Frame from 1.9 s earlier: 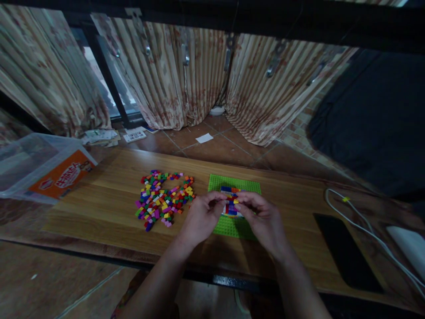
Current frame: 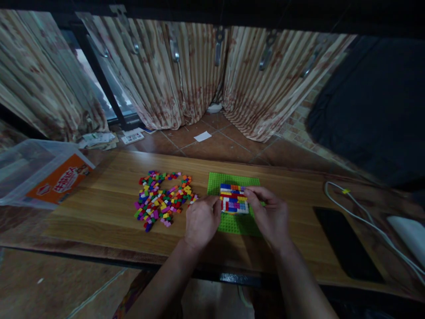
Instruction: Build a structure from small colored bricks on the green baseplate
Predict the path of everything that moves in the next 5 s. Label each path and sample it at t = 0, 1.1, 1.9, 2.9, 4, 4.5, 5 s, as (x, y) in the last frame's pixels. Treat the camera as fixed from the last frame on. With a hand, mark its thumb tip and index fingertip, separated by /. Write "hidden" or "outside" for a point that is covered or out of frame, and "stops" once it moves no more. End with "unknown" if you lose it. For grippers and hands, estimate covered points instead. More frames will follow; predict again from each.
left hand: (219, 202)/(221, 205) (224, 198)/(222, 193) (216, 194)/(219, 196) (165, 196)/(172, 194) (210, 198)/(210, 199) (229, 200)/(232, 197) (221, 196)/(222, 188)
right hand: (247, 192)/(243, 192) (242, 193)/(240, 190) (250, 188)/(247, 189) (249, 191)/(249, 189) (245, 189)/(240, 187) (231, 198)/(228, 194) (251, 185)/(251, 185)

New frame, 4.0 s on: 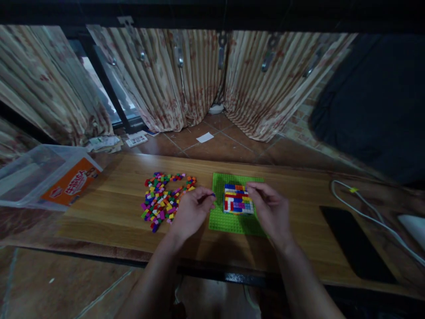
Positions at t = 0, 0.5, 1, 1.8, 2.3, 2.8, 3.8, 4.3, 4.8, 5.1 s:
left hand: (215, 198)/(215, 199) (234, 199)/(237, 197) (225, 196)/(227, 188) (229, 204)/(229, 195) (228, 204)/(228, 198) (228, 205)/(228, 198) (229, 206)/(229, 199) (196, 185)/(200, 180) (121, 181)/(125, 179) (112, 182)/(114, 181)
right hand: (250, 189)/(245, 187) (236, 198)/(233, 194) (255, 184)/(255, 184) (239, 183)/(236, 187) (239, 184)/(237, 187) (238, 183)/(236, 189) (236, 185)/(235, 189) (238, 197)/(236, 200) (180, 213)/(174, 215) (168, 217)/(167, 216)

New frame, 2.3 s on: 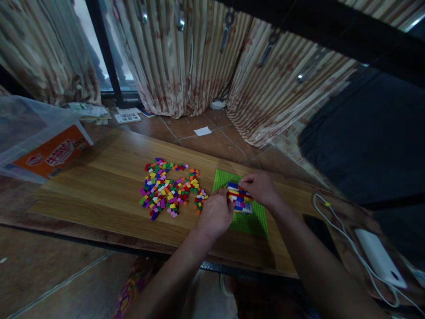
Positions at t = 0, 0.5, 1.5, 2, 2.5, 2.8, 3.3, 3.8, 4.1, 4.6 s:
small magenta brick: hidden hidden hidden hidden hidden hidden hidden hidden (198, 203) (215, 203)
left hand: (231, 202)/(230, 196) (231, 202)/(230, 196) (231, 203)/(230, 197) (206, 179)/(208, 175) (130, 160)/(132, 159) (120, 160)/(120, 159) (117, 162)/(117, 160) (126, 161)/(126, 160) (186, 178)/(186, 178) (251, 222)/(247, 219)
right hand: (241, 184)/(238, 186) (241, 183)/(238, 188) (239, 184)/(237, 188) (248, 196)/(243, 199) (184, 204)/(177, 205) (170, 206)/(168, 205) (179, 207)/(172, 206) (163, 211)/(161, 206) (197, 211)/(197, 205) (236, 227)/(237, 215)

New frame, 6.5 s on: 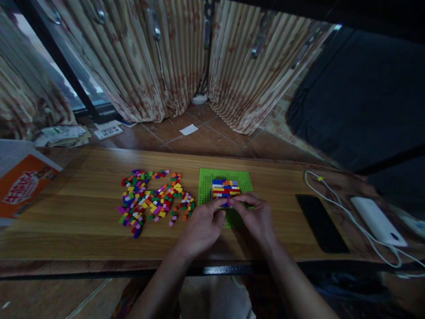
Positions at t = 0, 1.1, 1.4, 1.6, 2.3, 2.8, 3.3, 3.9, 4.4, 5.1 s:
left hand: (223, 212)/(231, 200) (225, 214)/(230, 200) (225, 212)/(230, 201) (214, 199)/(216, 189) (213, 201)/(215, 189) (233, 220)/(239, 213) (224, 221)/(232, 211) (217, 217)/(224, 206) (175, 199)/(180, 186) (189, 189)/(194, 189)
right hand: (231, 200)/(230, 202) (233, 199)/(230, 204) (237, 194)/(234, 198) (231, 180)/(227, 179) (223, 174)/(220, 174) (185, 195)/(179, 200) (157, 212)/(157, 214) (163, 212)/(161, 213) (166, 207)/(169, 207) (191, 196)/(191, 202)

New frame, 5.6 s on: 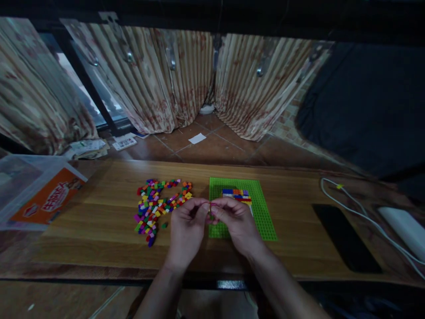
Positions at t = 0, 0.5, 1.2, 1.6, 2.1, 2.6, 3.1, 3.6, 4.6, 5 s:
small pink brick: (211, 209) (252, 187) (236, 191) (236, 192) (237, 191) hidden hidden hidden hidden hidden
left hand: (213, 204)/(213, 207) (176, 204)/(179, 207) (179, 209)/(183, 212) (178, 208)/(180, 212) (178, 207)/(180, 212) (178, 207)/(179, 206) (177, 207)/(178, 208) (179, 208)/(179, 208) (212, 199)/(213, 190) (240, 199)/(238, 187)
right hand: (209, 208)/(210, 207) (253, 183)/(252, 181) (234, 188)/(232, 187) (235, 186)/(233, 188) (242, 183)/(239, 187) (238, 188)/(236, 191) (235, 189)/(236, 191) (234, 189)/(235, 192) (262, 181)/(254, 185) (253, 193)/(245, 193)

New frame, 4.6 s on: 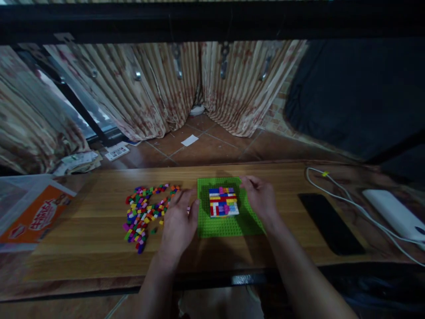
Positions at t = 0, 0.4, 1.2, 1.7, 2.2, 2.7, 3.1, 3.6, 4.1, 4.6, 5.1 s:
left hand: (196, 200)/(197, 191) (224, 198)/(223, 186) (224, 198)/(223, 187) (225, 199)/(223, 189) (215, 191)/(215, 186) (221, 192)/(219, 188) (222, 191)/(222, 189) (221, 192)/(222, 189) (220, 192)/(222, 189) stops
right hand: (244, 177)/(238, 182) (238, 191)/(231, 191) (237, 191)/(231, 190) (236, 191)/(230, 191) (237, 191)/(232, 192) (234, 193)/(231, 192) (234, 192)/(230, 192) (234, 193)/(230, 192) (232, 190)/(226, 186) (224, 189)/(222, 191) (221, 190)/(222, 193)

